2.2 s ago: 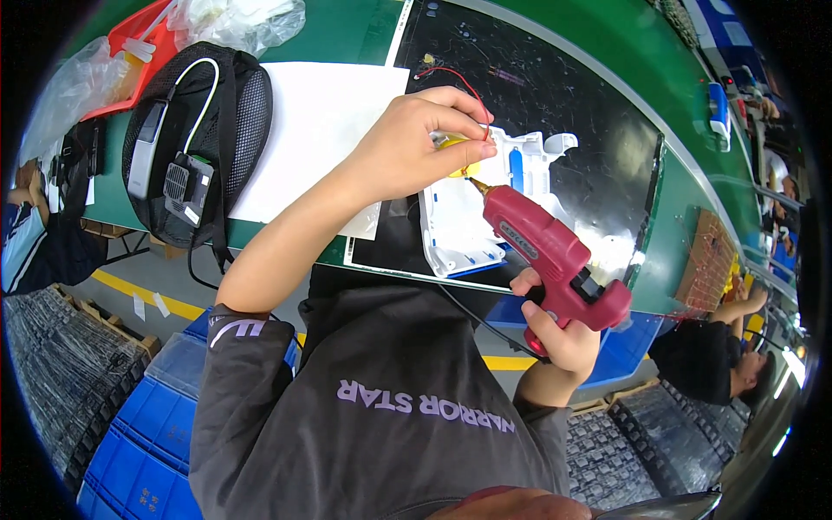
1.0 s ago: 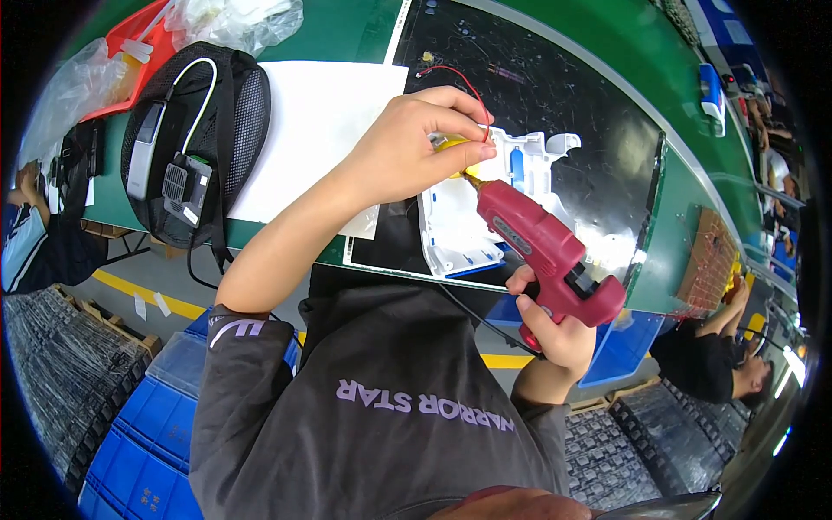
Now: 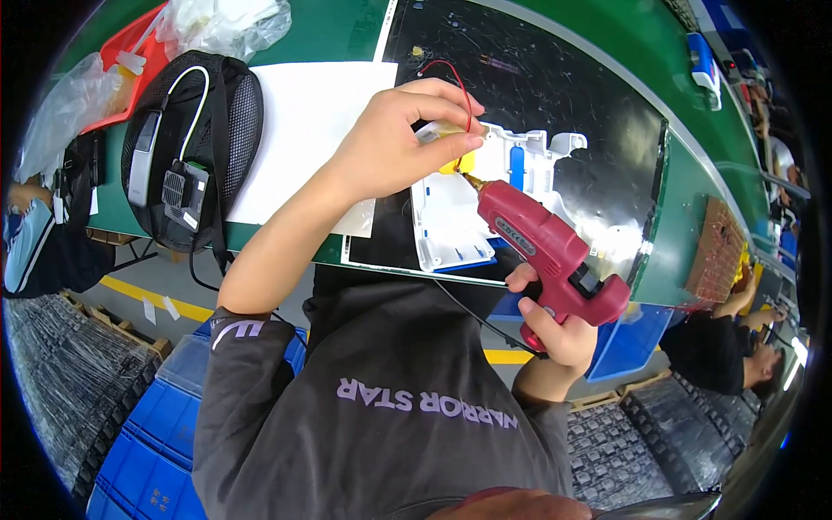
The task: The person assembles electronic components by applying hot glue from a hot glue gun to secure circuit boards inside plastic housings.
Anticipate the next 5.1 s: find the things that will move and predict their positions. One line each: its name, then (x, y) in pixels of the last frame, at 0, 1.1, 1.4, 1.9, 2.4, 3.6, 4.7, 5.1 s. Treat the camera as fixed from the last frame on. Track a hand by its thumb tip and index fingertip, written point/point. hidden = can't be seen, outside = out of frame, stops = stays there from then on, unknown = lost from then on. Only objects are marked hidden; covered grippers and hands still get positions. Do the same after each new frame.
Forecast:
red hot glue gun: (549, 247) (563, 242) (565, 247) (567, 254) (571, 255) (576, 235) (550, 232) (564, 214)
white and blue plastic housing: (481, 196) (510, 207) (520, 208) (518, 209) (517, 211) outside outside outside
left hand: (476, 148)/(472, 138) (460, 134)/(464, 106) (458, 138)/(458, 101) (451, 139)/(452, 110) (447, 142)/(447, 102) outside outside (393, 123)/(405, 90)
right hand: (524, 306)/(529, 273) (534, 299)/(541, 263) (534, 306)/(542, 267) (535, 314)/(540, 276) (539, 318)/(547, 279) (544, 284)/(548, 255) (521, 279)/(526, 249) (531, 262)/(533, 236)

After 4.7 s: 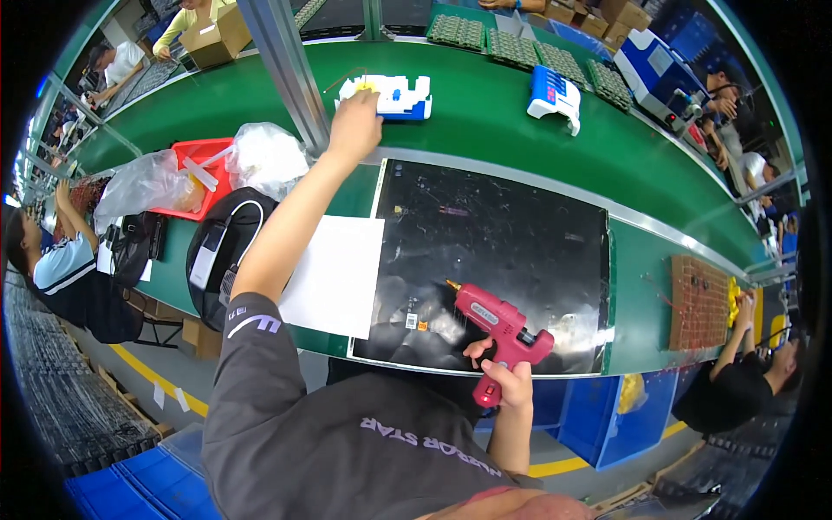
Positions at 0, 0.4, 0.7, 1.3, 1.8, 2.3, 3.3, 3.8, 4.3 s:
red hot glue gun: (503, 326) (512, 311) (516, 307) (515, 315) (517, 306) (515, 302) stops
white and blue plastic housing: (387, 99) (364, 109) stops
left hand: (379, 120)/(380, 104) (384, 258)/(392, 237) (391, 324)/(401, 304) (421, 246)/(422, 240) (426, 429)/(433, 424) (400, 416)/(406, 411) (351, 398)/(357, 398) (387, 492)/(387, 488) (427, 492)/(433, 490)
right hand: (484, 365)/(486, 343) (491, 351)/(491, 332) (495, 348)/(496, 323) (497, 359)/(497, 329) (501, 348)/(502, 322) (500, 344)/(502, 318) (490, 341)/(491, 315) stops

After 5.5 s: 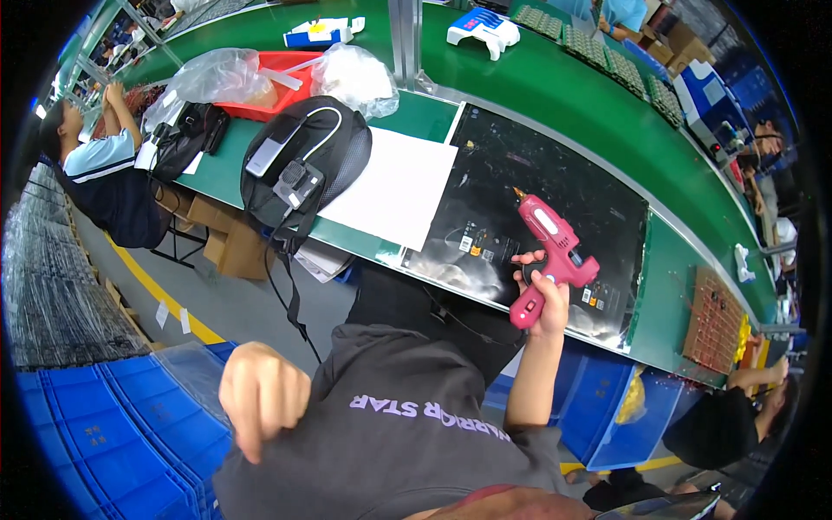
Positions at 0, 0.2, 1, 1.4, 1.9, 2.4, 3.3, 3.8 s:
left hand: (252, 444)/(268, 458) (298, 382)/(309, 389) (286, 393)/(311, 405) (312, 302)/(324, 316) (398, 247)/(403, 241) (438, 272)/(435, 277) (365, 277)/(363, 283) (375, 273)/(374, 273)

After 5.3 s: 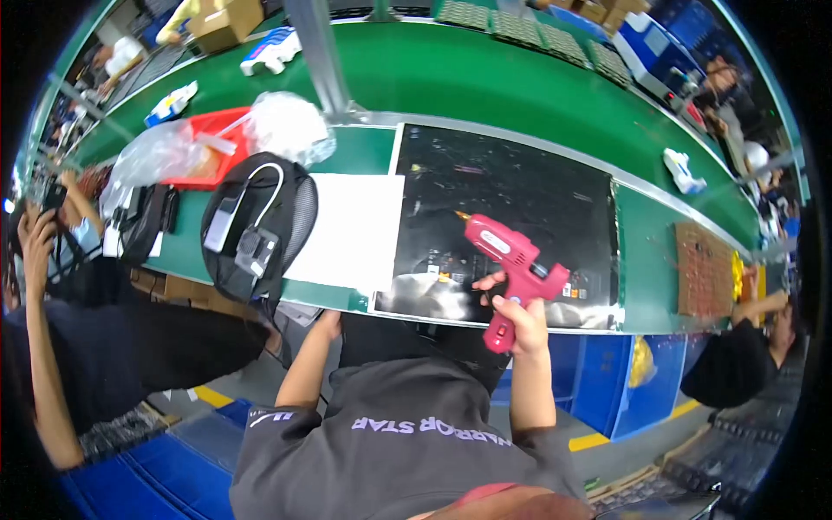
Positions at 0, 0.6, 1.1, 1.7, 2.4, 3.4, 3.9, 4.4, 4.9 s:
left hand: (342, 294)/(355, 300) (335, 291)/(340, 289) (340, 299)/(340, 294) (354, 312)/(350, 297) (355, 305)/(354, 297) (351, 299)/(347, 292) stops

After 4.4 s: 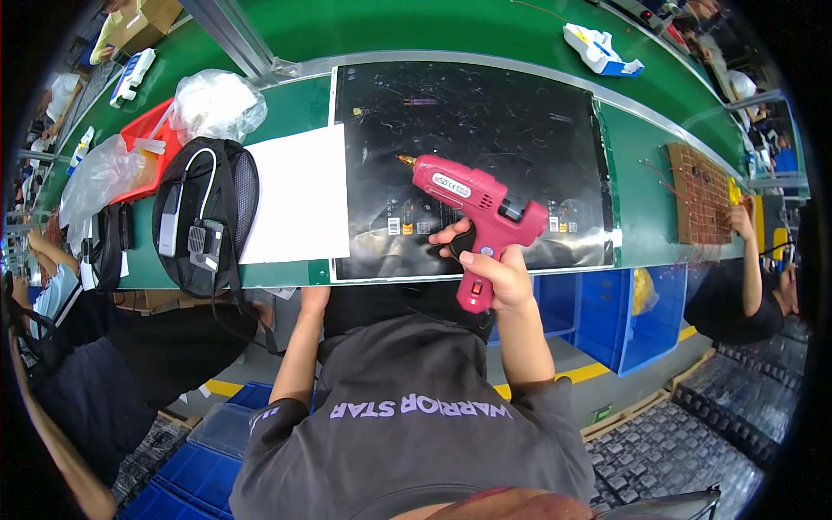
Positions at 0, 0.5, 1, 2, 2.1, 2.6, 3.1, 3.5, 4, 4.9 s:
red hot glue gun: (484, 199) (482, 201) (481, 200) (498, 205) (502, 213) (521, 230) (543, 216) (527, 201) (497, 205) (484, 209)
white and blue plastic housing: (599, 52) (599, 52) (599, 52) (599, 52) (576, 22) (567, 19) (436, 173) (407, 180) (400, 175) (396, 174)
left hand: (326, 264)/(320, 256) (325, 263)/(319, 257) (327, 265)/(321, 258) (531, 60)/(529, 44) (537, 51)/(537, 34) (501, 71)/(500, 56) (415, 246)/(420, 229) (385, 183)/(378, 163) (411, 164)/(412, 157) (413, 165)/(411, 159)
right hand: (465, 257)/(460, 223) (462, 267)/(457, 225) (459, 268)/(459, 224) (474, 255)/(479, 224) (475, 260)/(479, 232) (490, 281)/(499, 251) (511, 278)/(519, 241) (506, 265)/(507, 230) (493, 261)/(489, 232) (483, 255)/(480, 237)

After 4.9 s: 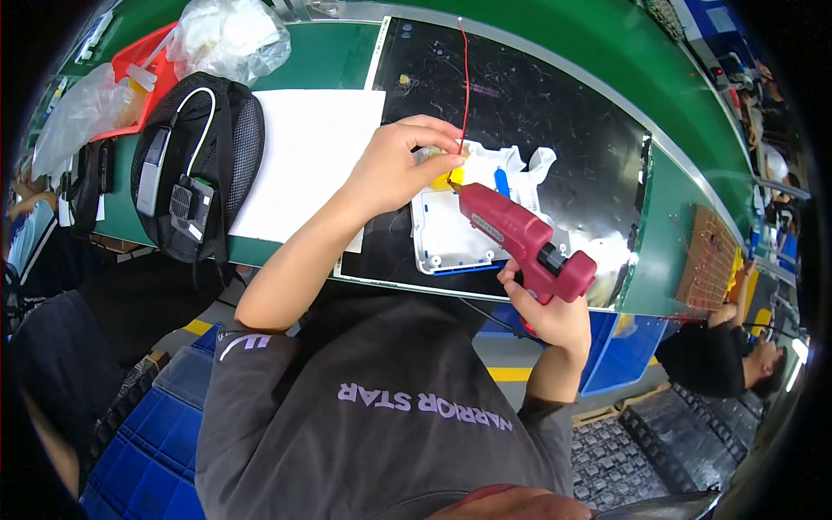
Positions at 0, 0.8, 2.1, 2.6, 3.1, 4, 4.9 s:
red hot glue gun: (524, 237) hidden (539, 235) (540, 235) (542, 234) (543, 254) (536, 259)
left hand: (458, 164)/(456, 153) (457, 164)/(456, 155) (460, 171)/(461, 169) (460, 179)/(459, 179) (460, 178)/(461, 176) (467, 176)/(467, 172) (467, 179)/(468, 172)

